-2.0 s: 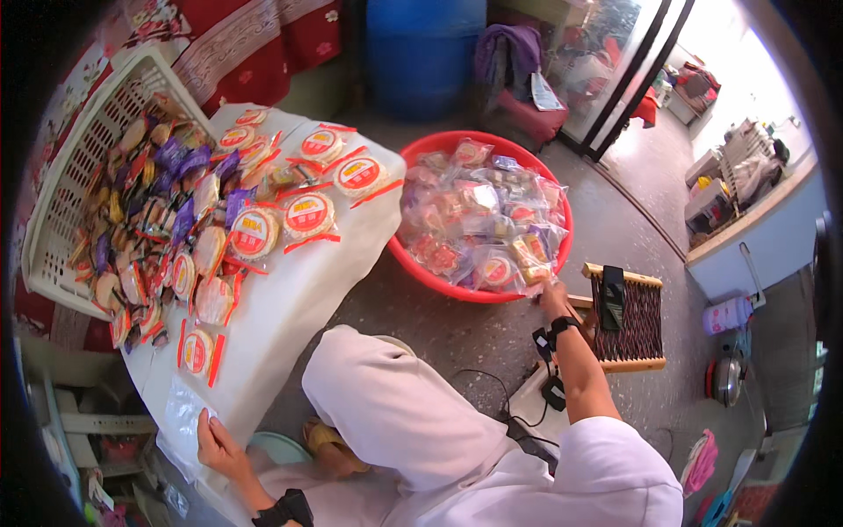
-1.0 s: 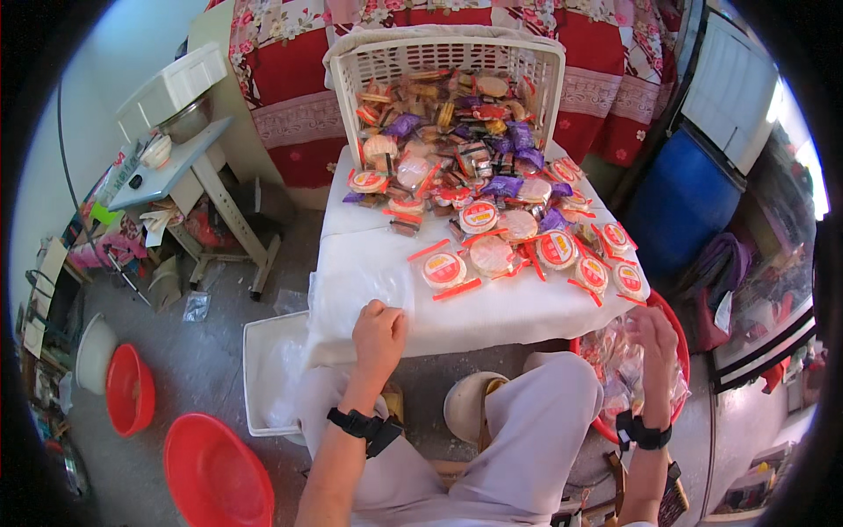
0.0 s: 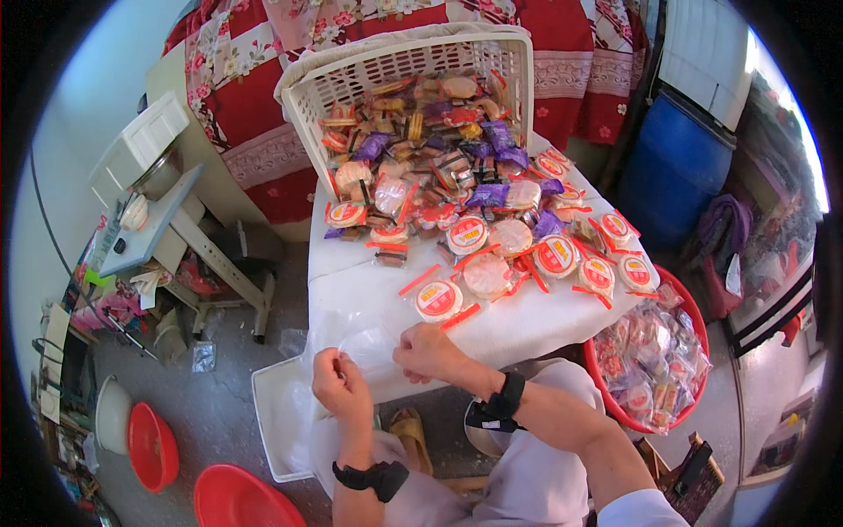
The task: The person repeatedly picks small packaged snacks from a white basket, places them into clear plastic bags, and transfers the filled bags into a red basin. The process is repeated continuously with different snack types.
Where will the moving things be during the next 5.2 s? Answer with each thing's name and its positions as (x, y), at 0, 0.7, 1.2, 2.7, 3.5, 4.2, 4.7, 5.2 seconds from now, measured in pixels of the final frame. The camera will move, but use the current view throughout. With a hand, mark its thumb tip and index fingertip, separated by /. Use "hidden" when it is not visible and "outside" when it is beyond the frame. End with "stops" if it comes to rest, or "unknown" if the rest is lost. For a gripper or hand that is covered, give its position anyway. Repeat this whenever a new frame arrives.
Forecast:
clear plastic bag: (358, 340) (352, 328) (356, 324) (358, 320) (355, 318) (362, 311) stops
small yellow wrapped snack: hidden hidden hidden hidden (413, 350) (385, 315) (359, 299) (360, 299)
left hand: (342, 355)/(341, 356) (359, 364)/(354, 354) (367, 361)/(362, 350) (379, 359)/(375, 358) (380, 357)/(378, 354) (381, 358)/(382, 339) (379, 359)/(382, 339) (373, 367)/(370, 348)
right hand: (390, 353)/(404, 361) (393, 308)/(401, 323) (399, 312)/(408, 324) (596, 245)/(613, 250) (416, 342)/(426, 354) (416, 347)/(410, 336) (379, 349)/(377, 328) (572, 227)/(573, 219)

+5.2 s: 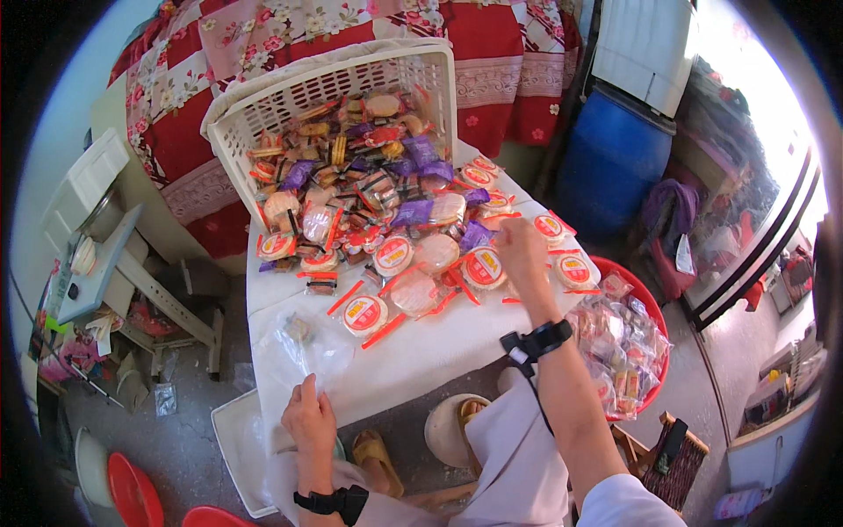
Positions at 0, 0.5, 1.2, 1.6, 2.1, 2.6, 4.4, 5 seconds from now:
small dark-edged wrapped snack: hidden hidden (351, 380) (318, 376) (329, 385) (323, 375) (291, 345) hidden
right hand: (502, 234)/(503, 227) (521, 239)/(523, 234) (364, 374)/(365, 376) (332, 373)/(324, 365) (341, 374)/(343, 369) (342, 365)/(339, 363) (341, 401)/(335, 391) (306, 371)/(290, 347)

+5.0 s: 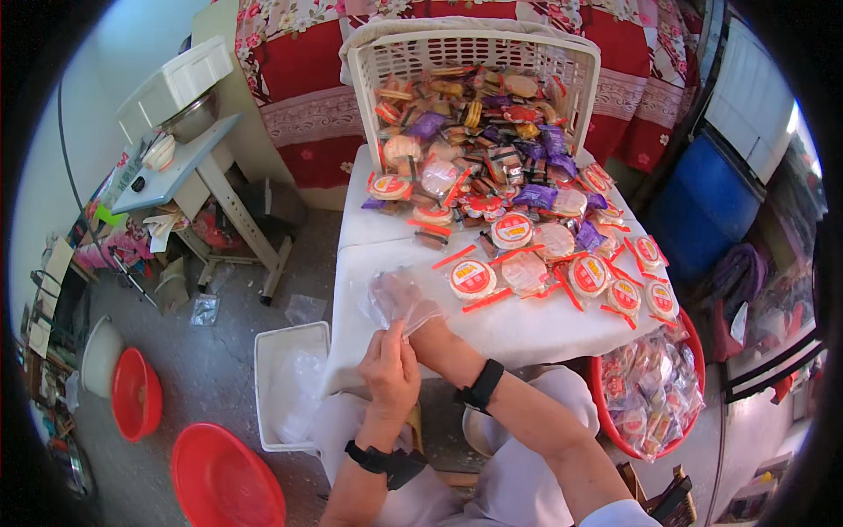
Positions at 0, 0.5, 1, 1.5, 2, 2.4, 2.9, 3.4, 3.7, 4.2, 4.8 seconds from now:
clear plastic bag: (400, 298) (405, 305) (406, 306) (399, 310) (386, 299) (383, 302) (390, 302) (385, 300) (383, 298) (387, 300) (389, 303)
small square wrapped cake: (489, 245) (489, 245) (489, 245) (489, 245) (489, 245) (489, 245) (491, 242) (478, 237) (432, 352) (426, 334) (414, 332)
left hand: (401, 339)/(401, 319) (402, 337)/(403, 320) (411, 346)/(410, 328) (424, 354)/(426, 338) (395, 338)/(396, 325) (396, 346)/(394, 332) (406, 354)/(403, 346) (402, 344)/(401, 333) (398, 340)/(399, 331) (402, 342)/(403, 324) (394, 336)/(396, 326)
right hand: (387, 319)/(379, 290) (388, 315)/(390, 286) (390, 316)/(391, 299) (408, 356)/(407, 339) (394, 341)/(391, 329) (437, 327)/(441, 328) (495, 254)/(502, 250) (483, 247)/(479, 241) (444, 342)/(437, 342) (435, 324)/(435, 318) (436, 330)/(436, 310)

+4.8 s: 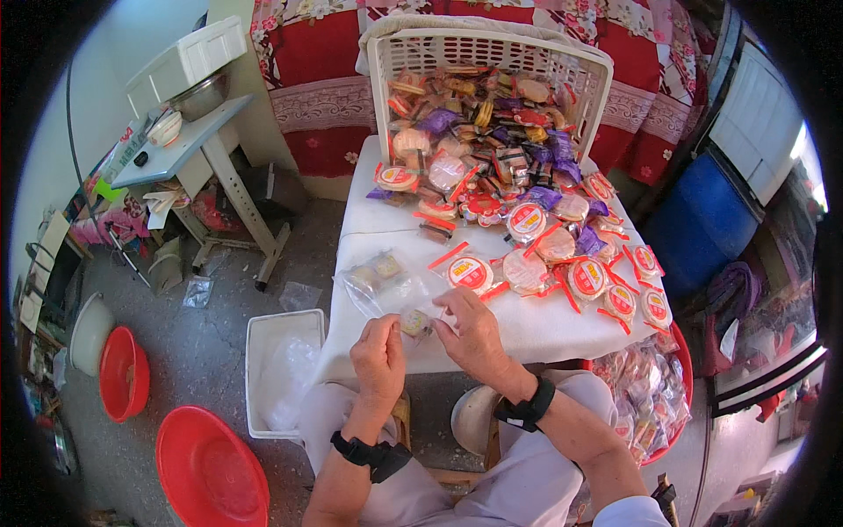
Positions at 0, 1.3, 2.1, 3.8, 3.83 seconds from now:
small square wrapped cake: (415, 323) (403, 292) stops
small brown wrapped snack: (435, 232) (435, 232) (434, 227) (414, 319) (414, 319)
left hand: (394, 326)/(396, 316) (401, 347)/(404, 338) (412, 347)/(410, 322) (411, 344)/(413, 331) (411, 345)/(413, 331)
right hand: (436, 322)/(438, 302) (424, 299)/(422, 291) (431, 242)/(440, 233) (421, 325)/(413, 328) (424, 326)/(416, 329)

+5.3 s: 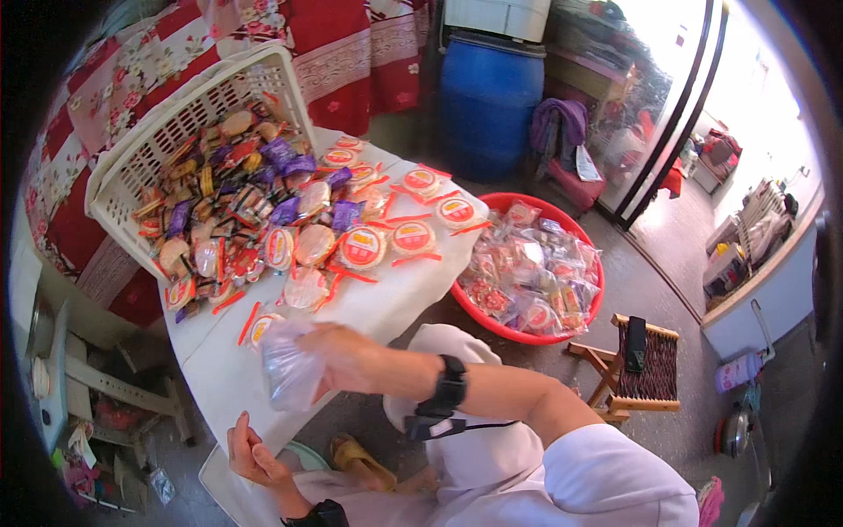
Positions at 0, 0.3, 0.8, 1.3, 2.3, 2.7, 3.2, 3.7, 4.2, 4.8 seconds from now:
clear plastic bag: (292, 362) (496, 253) (540, 247) hidden hidden hidden hidden hidden hidden hidden
clear plastic bag: hidden hidden hidden hidden (268, 494) (217, 509) (236, 399) (227, 391) stops
left hand: (255, 445)/(244, 415) (264, 430)/(258, 407) (280, 417)/(273, 399) (220, 428)/(215, 420) (283, 512)/(284, 515) (253, 513)/(253, 514) (252, 423)/(240, 406) (269, 412)/(266, 416) (266, 405)/(264, 410) (256, 418)/(246, 413)
right hand: (291, 340)/(275, 344) (523, 212)/(487, 209) (558, 226)/(551, 231) (465, 253)/(449, 261) (280, 381)/(284, 387) (266, 408)/(276, 413) (264, 345)/(259, 389) (259, 386)/(265, 395) (259, 394)/(264, 402) (257, 373)/(269, 372)

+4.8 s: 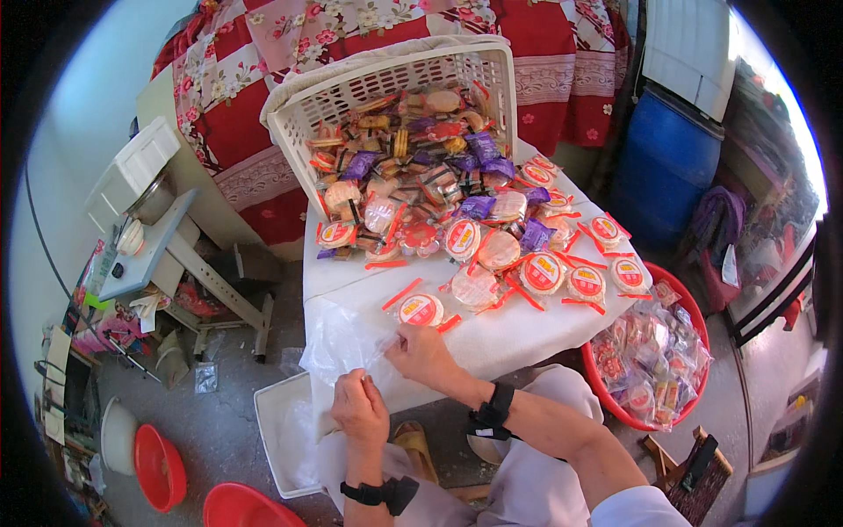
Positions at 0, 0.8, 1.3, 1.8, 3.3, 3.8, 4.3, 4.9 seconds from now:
clear plastic bag: (342, 343) (345, 338) (350, 328) (361, 335) stops
round cake in red-edged wrapper: (420, 311) (415, 315) (409, 366) (387, 345) (352, 331) stops
round cake in red-edged wrapper: (461, 238) (461, 238) (461, 238) (461, 238) (460, 240) (445, 366) (415, 345) (384, 333)
left hand: (366, 381)/(360, 372) (341, 383)/(335, 358) (355, 376)/(346, 347) (391, 374)/(392, 350) (393, 377)/(392, 358) (394, 369)/(389, 356) (391, 375)/(387, 353) (389, 379)/(381, 354)
right hand: (389, 341)/(399, 345) (412, 330)/(432, 290) (425, 365)/(436, 363) (422, 338)/(421, 339) (480, 234)/(490, 239) (469, 336)/(473, 340) (440, 328)/(445, 335) (419, 329)/(412, 335)

